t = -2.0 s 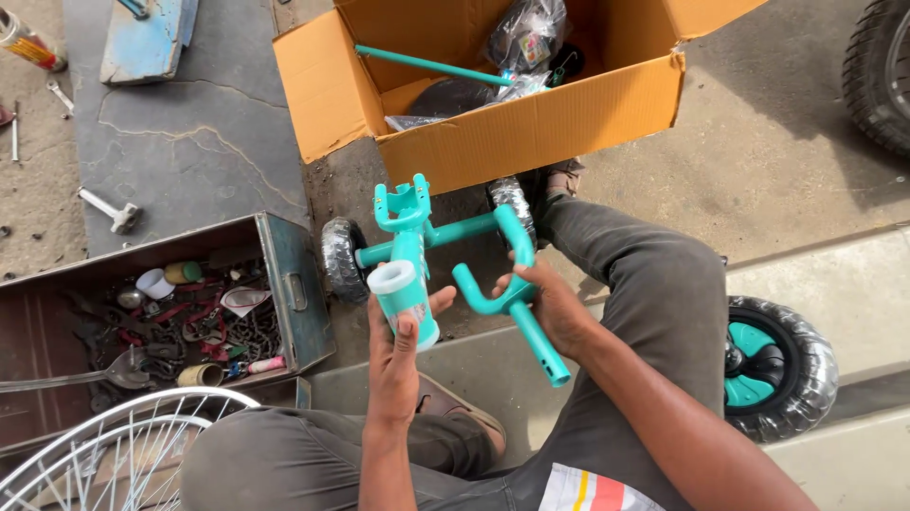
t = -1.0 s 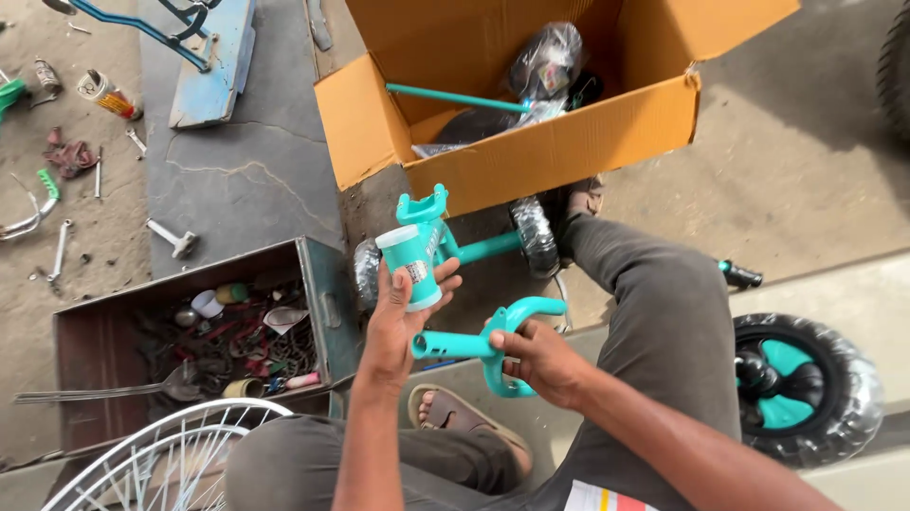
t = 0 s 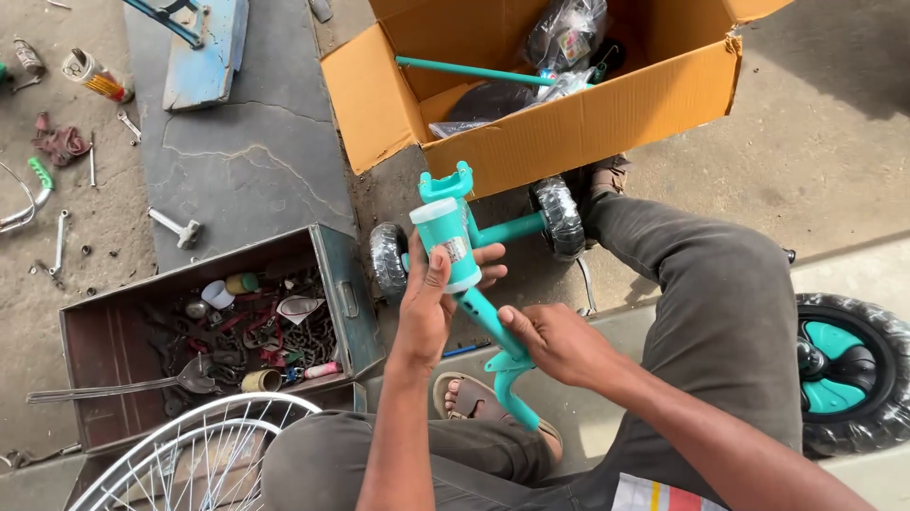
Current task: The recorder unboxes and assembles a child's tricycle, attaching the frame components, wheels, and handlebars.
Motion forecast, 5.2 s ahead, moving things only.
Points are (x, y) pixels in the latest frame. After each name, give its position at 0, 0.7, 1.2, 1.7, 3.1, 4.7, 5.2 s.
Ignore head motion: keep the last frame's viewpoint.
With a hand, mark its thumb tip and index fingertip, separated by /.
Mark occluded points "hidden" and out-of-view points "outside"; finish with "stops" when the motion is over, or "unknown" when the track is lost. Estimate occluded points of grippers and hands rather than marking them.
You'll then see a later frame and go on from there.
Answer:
teal tricycle frame with rear wheels: (452, 227) (459, 239) (452, 240) (462, 241) (460, 258) hidden hidden
teal front fork: (512, 358) (485, 354) (489, 345) (493, 345) (520, 410) hidden hidden
black handlebar with red clamp knob: (789, 255) (789, 255) (789, 255) (789, 255) (789, 255) (789, 255) (695, 198)
left hand: (432, 253)/(450, 220) (453, 284)/(458, 241) (447, 286)/(454, 245) (455, 294)/(451, 247) (491, 368)/(475, 320) unknown
right hand: (500, 314)/(529, 347) (469, 330)/(478, 342) (493, 362)/(485, 322) (503, 373)/(494, 312) (553, 407)/(542, 387) (732, 251)/(741, 247) (684, 268)/(712, 261)

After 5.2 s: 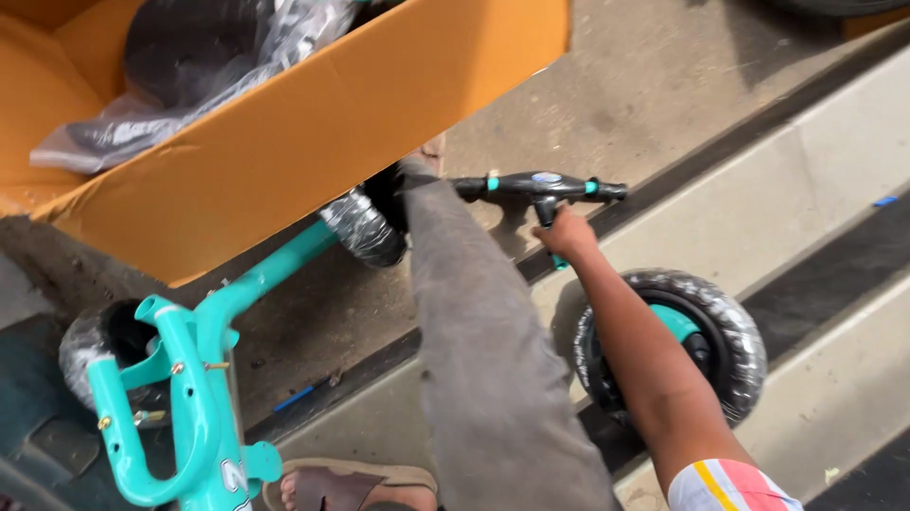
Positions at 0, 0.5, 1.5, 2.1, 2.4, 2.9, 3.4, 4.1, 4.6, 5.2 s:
teal tricycle frame with rear wheels: hidden (219, 466) outside outside outside outside outside outside outside outside
black handlebar with red clamp knob: (543, 186) (602, 220) hidden hidden hidden hidden hidden hidden hidden hidden
right hand: (533, 232)/(560, 215) (600, 205)/(599, 207) unknown

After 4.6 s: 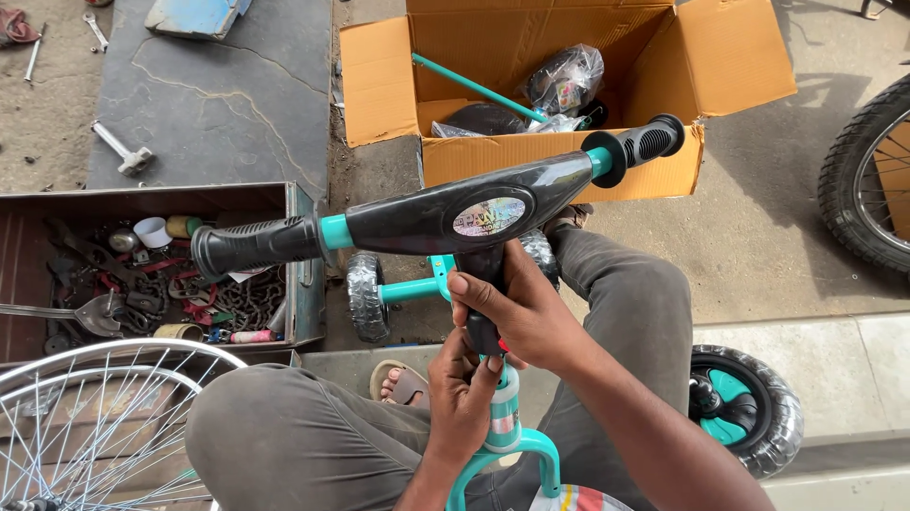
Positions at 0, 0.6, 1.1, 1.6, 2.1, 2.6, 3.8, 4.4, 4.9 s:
teal tricycle frame with rear wheels: (446, 287) (450, 294) (448, 293) (446, 291) (446, 297) (447, 292) (510, 427) (500, 425) (494, 426)
black handlebar with red clamp knob: (478, 213) (489, 224) (485, 222) (481, 226) (481, 240) (486, 241) (484, 271) (494, 279) (493, 281)
left hand: (496, 353)/(501, 344) (487, 357)/(477, 312) (500, 368)/(473, 307) (504, 370)/(492, 361) (498, 376)/(492, 353) (500, 377)/(491, 352) (497, 389)/(491, 354) (494, 398)/(494, 363) (466, 404)/(491, 358)
right hand: (454, 280)/(463, 266) (464, 290)/(469, 271) (461, 287)/(465, 269) (456, 292)/(463, 274) (457, 301)/(457, 292) (458, 302)/(459, 302) (459, 325)/(470, 304) (467, 331)/(474, 321) (463, 337)/(463, 326)

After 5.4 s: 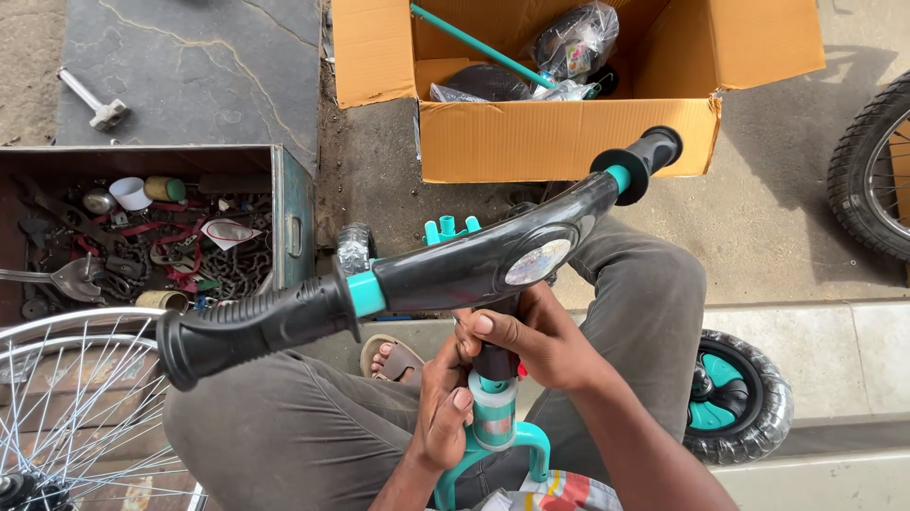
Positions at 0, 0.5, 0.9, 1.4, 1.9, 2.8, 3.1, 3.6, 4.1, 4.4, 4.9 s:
teal tricycle frame with rear wheels: (493, 412) (449, 257) (493, 405) (452, 315) (443, 250) (448, 299) stops
teal front fork: (500, 444) (498, 446) (498, 446) (488, 449) (509, 441) (488, 453) stops
black handlebar with red clamp knob: (509, 255) (519, 250) (508, 241) (519, 247) (516, 242) (507, 211) stops
left hand: (463, 392)/(487, 350) (460, 393)/(482, 351) (457, 388)/(491, 349) (446, 386)/(479, 358) (512, 401)/(485, 332) (476, 334)/(505, 314) (476, 338)/(504, 314) (470, 342)/(509, 320) (470, 344)/(511, 326) (470, 347)/(511, 332) (472, 346)/(508, 319)
right hand: (475, 317)/(466, 312) (497, 319)/(479, 327) (478, 312)/(461, 301) (491, 311)/(469, 299) (503, 310)/(475, 303) (499, 338)/(532, 303) (506, 365)/(529, 338) (502, 448)/(537, 422) (516, 410)/(550, 377) (513, 407)/(549, 389) (517, 438)/(542, 415)

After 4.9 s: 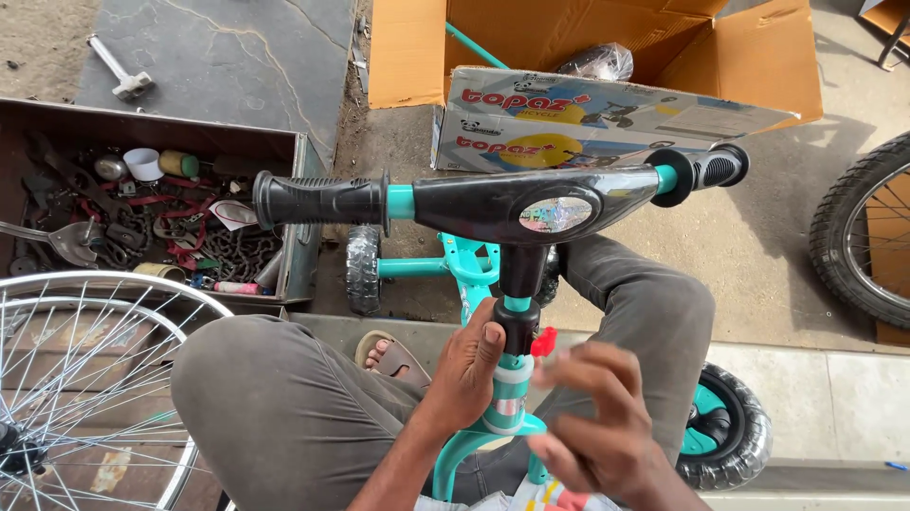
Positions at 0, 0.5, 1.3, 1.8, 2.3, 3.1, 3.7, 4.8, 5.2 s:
black handlebar with red clamp knob: (535, 207) (532, 202) (531, 229) (526, 217) (529, 212) (526, 210) (519, 207) (518, 217) (522, 221)
left hand: (496, 322)/(523, 309) (492, 323)/(524, 308) (497, 327)/(501, 287) (497, 318)/(514, 303) (490, 325)/(510, 309) (490, 328)/(512, 310) (496, 321)/(516, 306) (505, 327)/(507, 331) (506, 331)/(511, 340)
right hand: (534, 410)/(556, 392) (557, 255)/(509, 218) (552, 263)/(494, 256) (540, 253)/(501, 233) (562, 249)/(496, 245) (557, 251)/(494, 236) (561, 278)/(521, 230) (520, 387)/(542, 393) (519, 389)/(543, 371)

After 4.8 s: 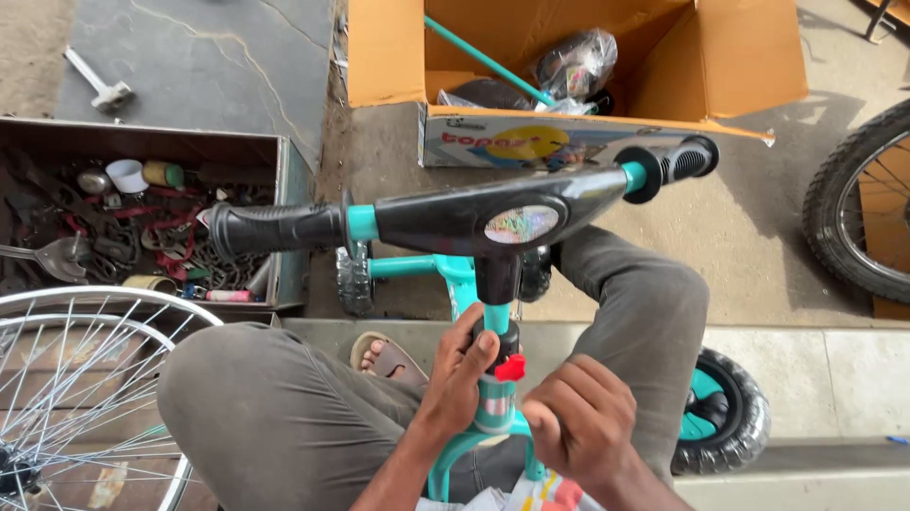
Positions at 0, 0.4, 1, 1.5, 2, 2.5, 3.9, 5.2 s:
teal tricycle frame with rear wheels: (461, 287) (463, 292) (459, 292) (461, 295) (461, 297) (464, 291) (480, 275) (491, 285)
teal front fork: (489, 434) (486, 435) (484, 435) (487, 437) (485, 443) (481, 438) (525, 406) hidden
black handlebar with red clamp knob: (505, 216) (507, 221) (509, 219) (510, 219) (504, 229) (509, 221) (579, 312) (620, 377)
left hand: (494, 329)/(498, 333) (495, 334)/(501, 342) (493, 334)/(499, 344) (489, 334)/(508, 333) (486, 340)/(511, 333) (469, 311)/(521, 316) (521, 291)/(561, 321) (550, 320)/(560, 362)
right hand: (510, 390)/(533, 396) (507, 394)/(533, 374) (541, 403)/(567, 418) (543, 396)/(561, 396) (488, 406)/(530, 387) (485, 390)/(523, 363) (545, 375)/(578, 356) (587, 418)/(591, 410)

